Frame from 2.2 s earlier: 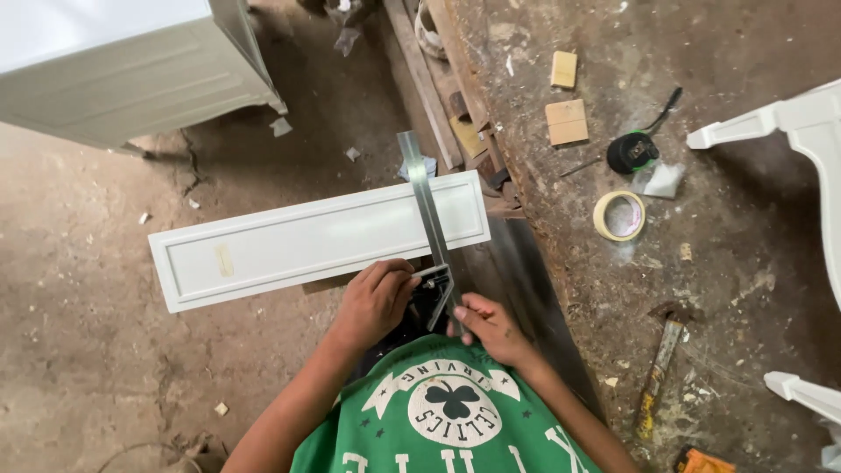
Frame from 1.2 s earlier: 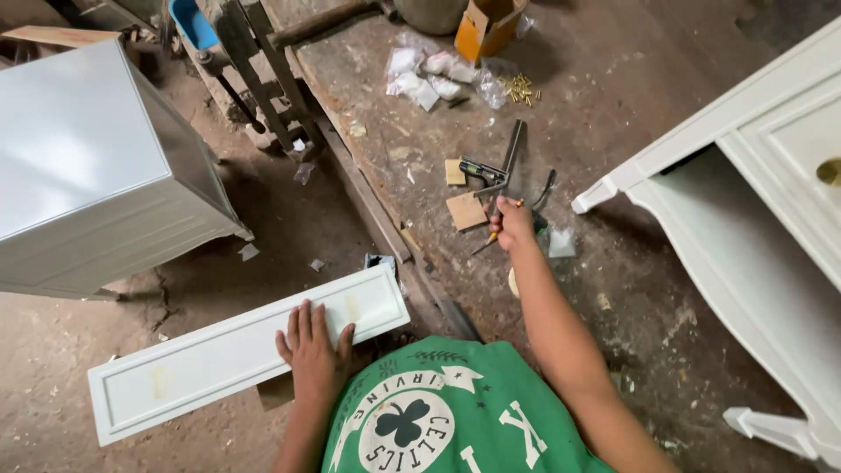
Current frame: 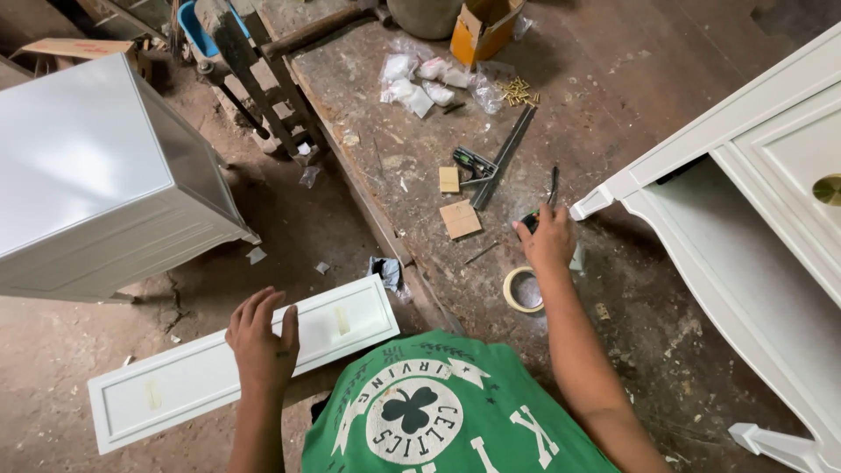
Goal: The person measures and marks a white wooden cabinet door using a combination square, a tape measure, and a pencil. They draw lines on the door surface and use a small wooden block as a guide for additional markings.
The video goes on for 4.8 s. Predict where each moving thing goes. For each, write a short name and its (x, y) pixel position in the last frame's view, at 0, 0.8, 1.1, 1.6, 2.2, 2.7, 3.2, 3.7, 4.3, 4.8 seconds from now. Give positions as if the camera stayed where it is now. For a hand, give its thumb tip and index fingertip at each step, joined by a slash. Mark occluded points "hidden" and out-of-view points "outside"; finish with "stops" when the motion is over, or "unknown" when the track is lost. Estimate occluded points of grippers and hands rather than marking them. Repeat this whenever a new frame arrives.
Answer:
green and black tape measure: (532, 223) (535, 232) (535, 232) (535, 232) (535, 232) (535, 232) (535, 232) (535, 232) (540, 205) (473, 337)
yellow pencil: hidden hidden (467, 100) (486, 119) (510, 142) (529, 183) (543, 234) (531, 255) (519, 297) (503, 353)
small white plastic packet: (439, 93) (439, 93) (439, 93) (443, 91) (488, 112) (514, 188) stops
left hand: (293, 310)/(285, 297) (218, 420)/(217, 412) (244, 428)/(241, 424) (254, 420)/(247, 417) (275, 373)/(270, 368) (288, 333)/(287, 327) (290, 322)/(290, 315) (272, 308)/(269, 301) unknown
right hand: (515, 222)/(542, 205) (456, 153)/(460, 148) (459, 106)/(461, 103) (446, 97)/(449, 87) (493, 111)/(496, 114) (519, 193)/(520, 182) (537, 235)/(540, 229) (523, 250)/(526, 248) (522, 215)/(560, 191) (476, 365)/(475, 316)

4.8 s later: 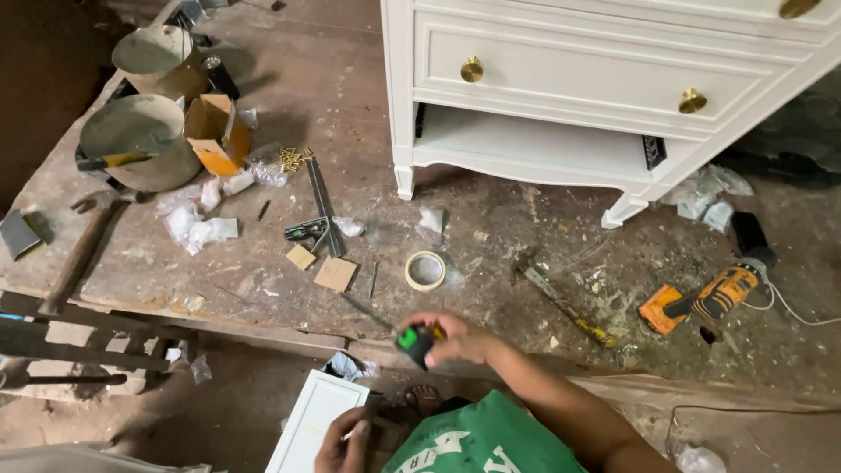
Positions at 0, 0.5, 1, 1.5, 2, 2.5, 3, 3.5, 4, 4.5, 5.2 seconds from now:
green and black tape measure: (418, 344) (379, 405) (405, 432) outside outside outside outside outside outside outside outside
yellow pencil: (435, 332) (430, 388) (413, 412) (395, 436) (379, 459) (383, 414) (389, 401) (348, 407) outside outside outside
left hand: (363, 425)/(366, 413) (389, 419)/(373, 405) (407, 465)/(383, 423) outside/(348, 450) outside outside outside outside outside outside outside
right hand: (425, 358)/(398, 330) (405, 410)/(387, 373) (389, 441)/(381, 418) outside/(340, 472) outside/(349, 468) (361, 432)/(369, 430) (369, 420)/(369, 418) (334, 437)/(335, 432) outside outside outside

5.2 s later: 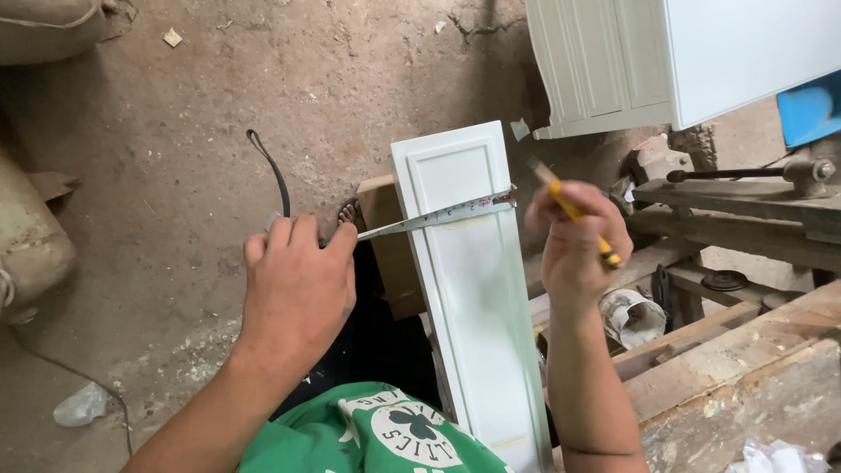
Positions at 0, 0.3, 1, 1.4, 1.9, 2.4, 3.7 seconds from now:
green and black tape measure: (319, 246) (324, 244) (318, 243) (317, 245) (319, 245) (320, 243) (357, 337)
yellow pencil: (574, 213) (540, 201) (538, 202) (536, 203) (537, 201) (564, 471) outside
left hand: (337, 254)/(344, 242) (342, 256)/(348, 242) (337, 254)/(344, 235) (339, 255)/(344, 240) (340, 257)/(347, 237) (343, 253)/(350, 236) (398, 307)/(395, 310)
right hand: (577, 209)/(565, 188) (519, 194)/(526, 176) (515, 191)/(523, 179) (511, 192)/(522, 179) (510, 191)/(524, 176) (528, 472)/outside outside

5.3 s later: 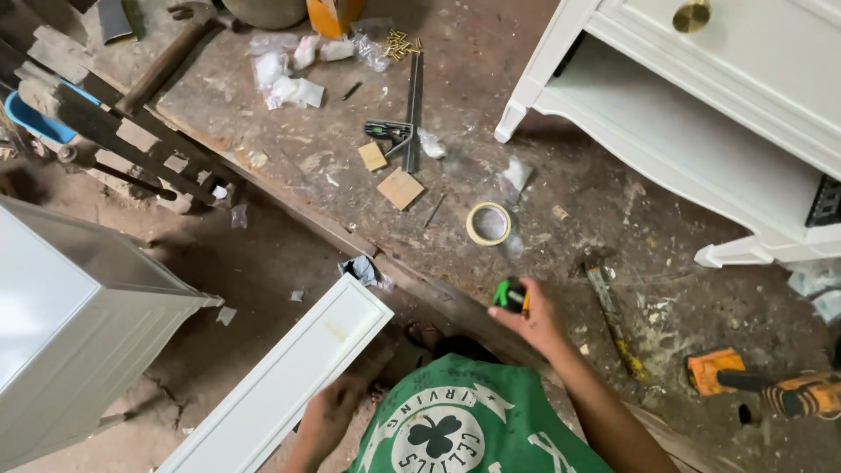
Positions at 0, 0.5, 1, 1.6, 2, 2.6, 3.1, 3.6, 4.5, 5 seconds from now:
green and black tape measure: (511, 296) (544, 264) (544, 264) (544, 264) (544, 264) (544, 264) (544, 264) hidden hidden hidden
yellow pencil: (527, 302) (463, 220) (415, 217) (326, 374) (340, 369) (343, 361) (344, 359) (362, 335) stops
square brown wooden block: (399, 188) (399, 188) (401, 204) (313, 347) (321, 337) stops
right hand: (494, 311)/(517, 284) (447, 208)/(456, 211) (393, 227)/(411, 208) (294, 375)/(318, 351) (314, 363)/(332, 347) (316, 355)/(331, 340) (316, 359)/(337, 339) (353, 326)/(361, 323) (353, 323)/(365, 337) (357, 318)/(362, 332)

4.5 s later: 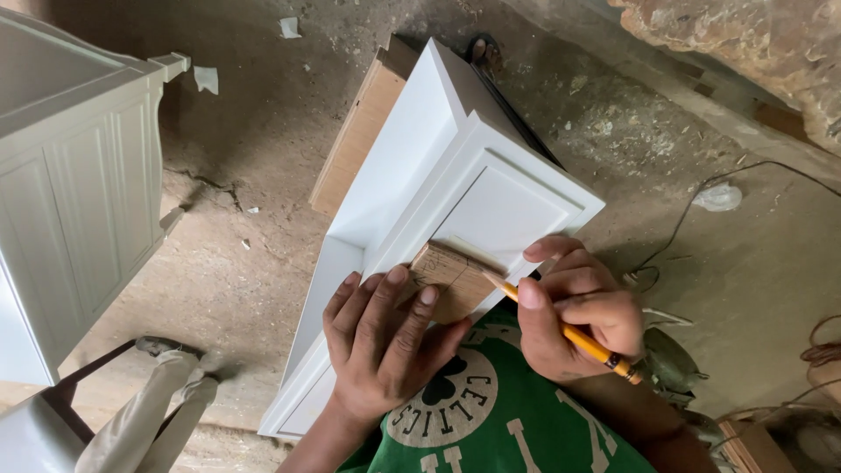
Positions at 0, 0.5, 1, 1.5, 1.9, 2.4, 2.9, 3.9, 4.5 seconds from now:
yellow pencil: (569, 331) (556, 322) (554, 321) (552, 322) (552, 322) (559, 324) (567, 325) (559, 327) (558, 327)
right hand: (530, 287)/(562, 314) (535, 273)/(555, 307) (533, 275)/(551, 307) (533, 274)/(549, 307) (533, 273)/(552, 308) (540, 278)/(556, 305) (548, 273)/(562, 308) (543, 275)/(554, 310) (542, 277)/(553, 310)

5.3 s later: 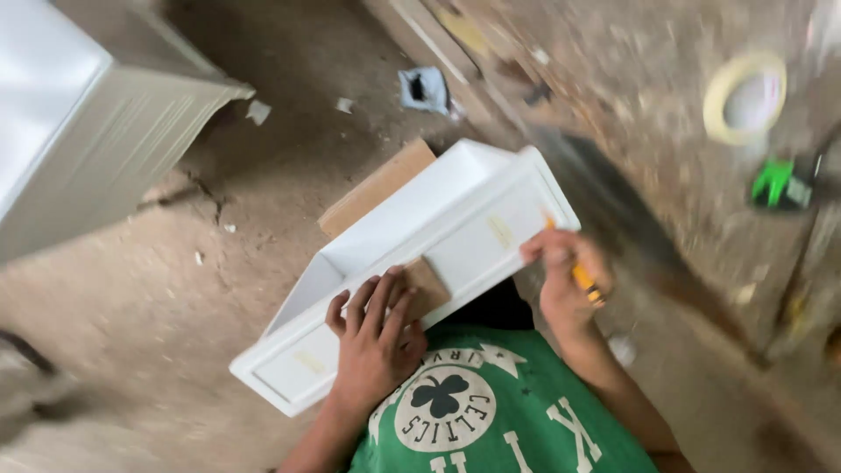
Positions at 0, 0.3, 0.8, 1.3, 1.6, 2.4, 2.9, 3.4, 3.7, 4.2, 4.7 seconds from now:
yellow pencil: (576, 267) (377, 326) (327, 360) (323, 353) (323, 354) (238, 352) (250, 356) stops
square brown wooden block: (420, 288) (339, 343) (314, 363) (317, 352) (318, 354) (306, 380) (307, 369) stops
left hand: (413, 320)/(415, 289) (341, 369)/(306, 366) (334, 385)/(287, 401) (333, 371)/(292, 381) (332, 375)/(287, 389) (330, 378)/(297, 391) (330, 368)/(294, 382) stops
right hand: (548, 248)/(537, 244) (376, 358)/(353, 332) (346, 373)/(312, 362) (348, 362)/(308, 354) (348, 365)/(308, 354) (252, 363)/(262, 350) (259, 363)/(260, 357) stops

